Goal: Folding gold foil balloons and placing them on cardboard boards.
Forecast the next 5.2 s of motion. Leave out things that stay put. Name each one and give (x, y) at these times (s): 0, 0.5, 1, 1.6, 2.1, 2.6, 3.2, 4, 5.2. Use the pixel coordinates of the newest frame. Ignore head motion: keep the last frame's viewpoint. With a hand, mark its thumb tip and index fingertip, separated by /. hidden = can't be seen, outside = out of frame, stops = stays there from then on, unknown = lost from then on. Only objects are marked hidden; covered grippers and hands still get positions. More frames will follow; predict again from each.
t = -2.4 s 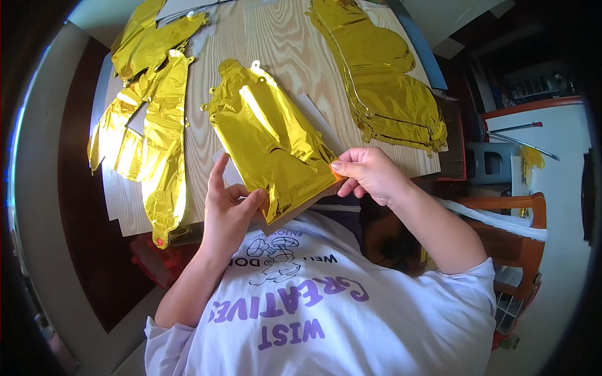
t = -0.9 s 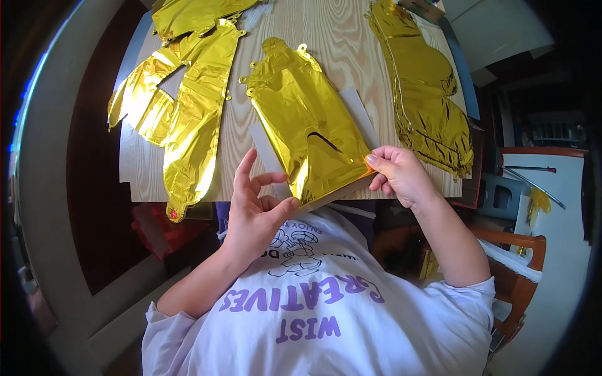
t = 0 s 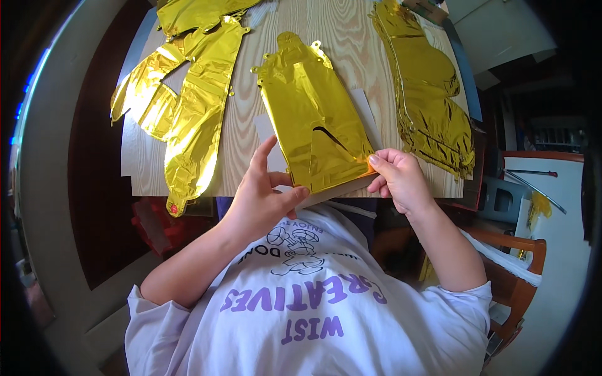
folded gold foil balloon: (310, 122) (310, 118) (307, 114) (304, 116) (304, 108) (305, 105) (305, 106) (310, 106) (301, 115)
grey cardboard board: (320, 150) (320, 150) (320, 150) (320, 150) (320, 150) (320, 150) (320, 150) (323, 137) (318, 144)
left hand: (303, 190)/(271, 143) (299, 191)/(264, 139) (293, 181)/(262, 137) (291, 188)/(267, 148) (324, 212)/(352, 171) (330, 213)/(355, 165) (342, 142)/(357, 119) (334, 191)/(349, 163) (290, 229)/(302, 189)
right hand: (371, 154)/(367, 161) (367, 154)/(364, 159) (363, 148)/(360, 156) (363, 150)/(367, 154) (363, 151)/(366, 152) (360, 152)/(366, 137) (362, 155)/(367, 151) (354, 183)/(353, 157) (348, 197)/(331, 172)

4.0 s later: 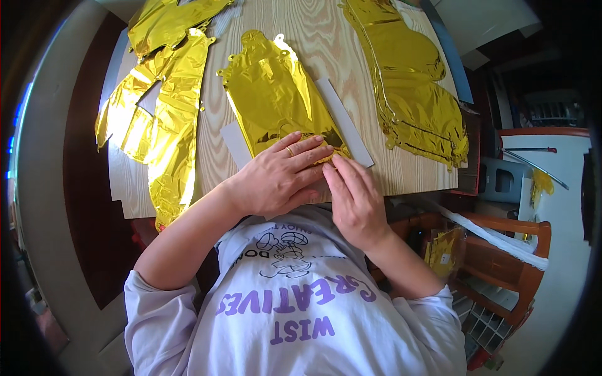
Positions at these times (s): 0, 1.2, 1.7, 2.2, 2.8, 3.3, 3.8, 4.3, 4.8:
folded gold foil balloon: (280, 111) (274, 121) (275, 122) (275, 120) (274, 119) (273, 117) (276, 116) (282, 113) (284, 125)
grey cardboard board: (296, 143) (296, 148) (296, 148) (296, 148) (296, 148) (296, 148) (296, 148) (296, 148) (292, 154)
left hand: (316, 197)/(328, 165) (275, 239)/(283, 198) (269, 240)/(274, 203) (277, 239)/(283, 203) (274, 236)/(276, 204) (252, 155)/(254, 135) (310, 120)/(323, 101) (286, 179)/(287, 138) (270, 197)/(277, 161)
right hand: (335, 187)/(331, 160) (331, 201)/(310, 177) (334, 200)/(308, 178) (330, 204)/(307, 178) (313, 212)/(285, 187) (321, 209)/(286, 186) (318, 207)/(285, 185) (320, 204)/(310, 162) (335, 185)/(342, 162)

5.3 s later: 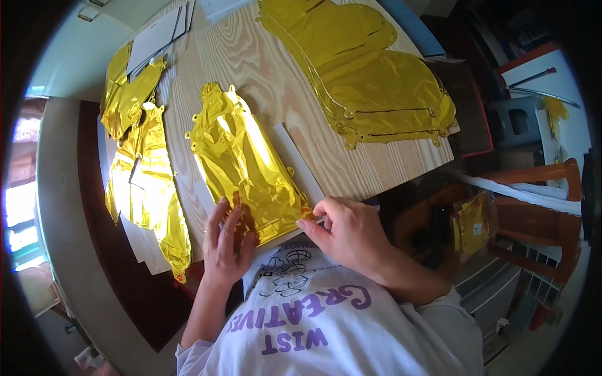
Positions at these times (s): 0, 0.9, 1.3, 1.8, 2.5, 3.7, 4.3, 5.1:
left hand: (247, 233)/(237, 209) (252, 235)/(251, 218) (250, 236)/(250, 222) (214, 224)/(208, 202) (237, 212)/(209, 188) (239, 215)/(203, 187) (251, 225)/(238, 198) (241, 243)/(227, 212)
right hand: (304, 226)/(321, 213) (316, 222)/(329, 228) (305, 224)/(315, 233) (293, 217)/(300, 226) (306, 195)/(308, 202) (315, 186)/(318, 175) (316, 185)/(318, 176) (319, 181)/(324, 169)

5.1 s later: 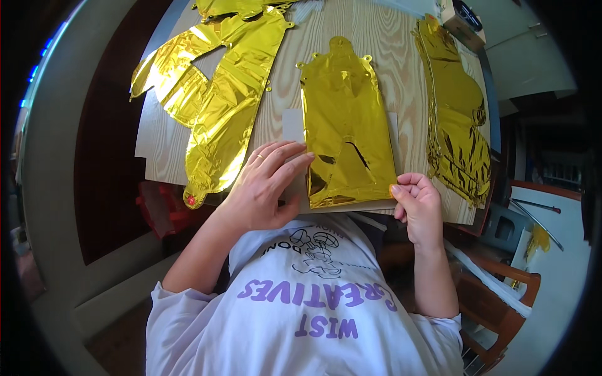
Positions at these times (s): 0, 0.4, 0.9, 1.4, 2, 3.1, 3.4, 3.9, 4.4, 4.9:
folded gold foil balloon: (346, 130) (352, 129) (349, 129) (341, 119) (341, 128) (363, 128) stops
left hand: (296, 198)/(310, 161) (317, 210)/(308, 183) (323, 208)/(318, 190) (318, 155)/(323, 149) (293, 185)/(291, 149) (336, 185)/(348, 136) (336, 186)/(348, 137) (336, 187)/(348, 139) (344, 188)/(365, 149) (371, 209)/(395, 182)
right hand: (394, 185)/(398, 178) (402, 187)/(401, 179) (401, 188)/(400, 180) (385, 183)/(379, 166) (380, 188)/(385, 182) (400, 111)/(399, 120) (396, 94)/(396, 103) (394, 103)/(401, 109) (397, 113)/(400, 112) (395, 113)/(400, 113)

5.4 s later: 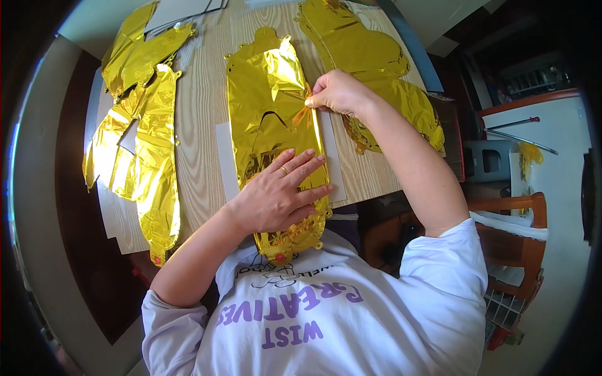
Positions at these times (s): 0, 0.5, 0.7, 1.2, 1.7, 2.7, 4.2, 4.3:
left hand: (314, 211)/(334, 188) (316, 212)/(334, 179) (316, 215)/(334, 183) (318, 217)/(334, 185) (319, 219)/(329, 175) (311, 163)/(316, 139) (256, 177)/(254, 129) (255, 171)/(254, 125)
right hand: (306, 104)/(312, 103) (306, 104)/(313, 103) (310, 97)/(317, 97) (322, 124)/(326, 120) (339, 202)/(336, 185) (337, 199)/(329, 179) (303, 228)/(287, 211) (299, 226)/(284, 211)

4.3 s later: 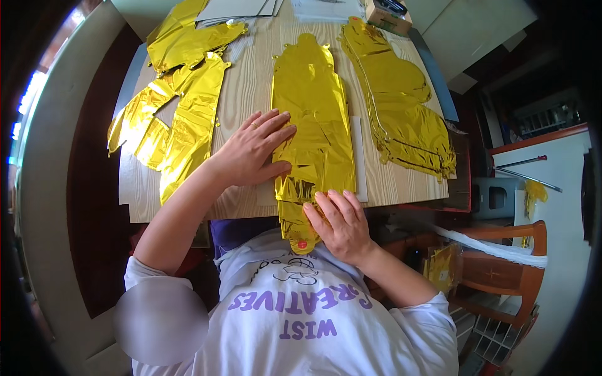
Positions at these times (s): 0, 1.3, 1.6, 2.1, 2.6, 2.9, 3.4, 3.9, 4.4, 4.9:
folded gold foil balloon: (313, 138) (315, 152) (314, 151) (312, 147) (311, 142) (311, 140) stops
right hand: (319, 223)/(309, 206) (329, 255)/(323, 250) (328, 245)/(325, 235) (335, 226)/(328, 212) (333, 214)/(330, 206) (331, 216)/(332, 209) (342, 222)/(340, 214) (330, 215)/(331, 211) (322, 224)/(325, 217) (317, 221)/(311, 212)

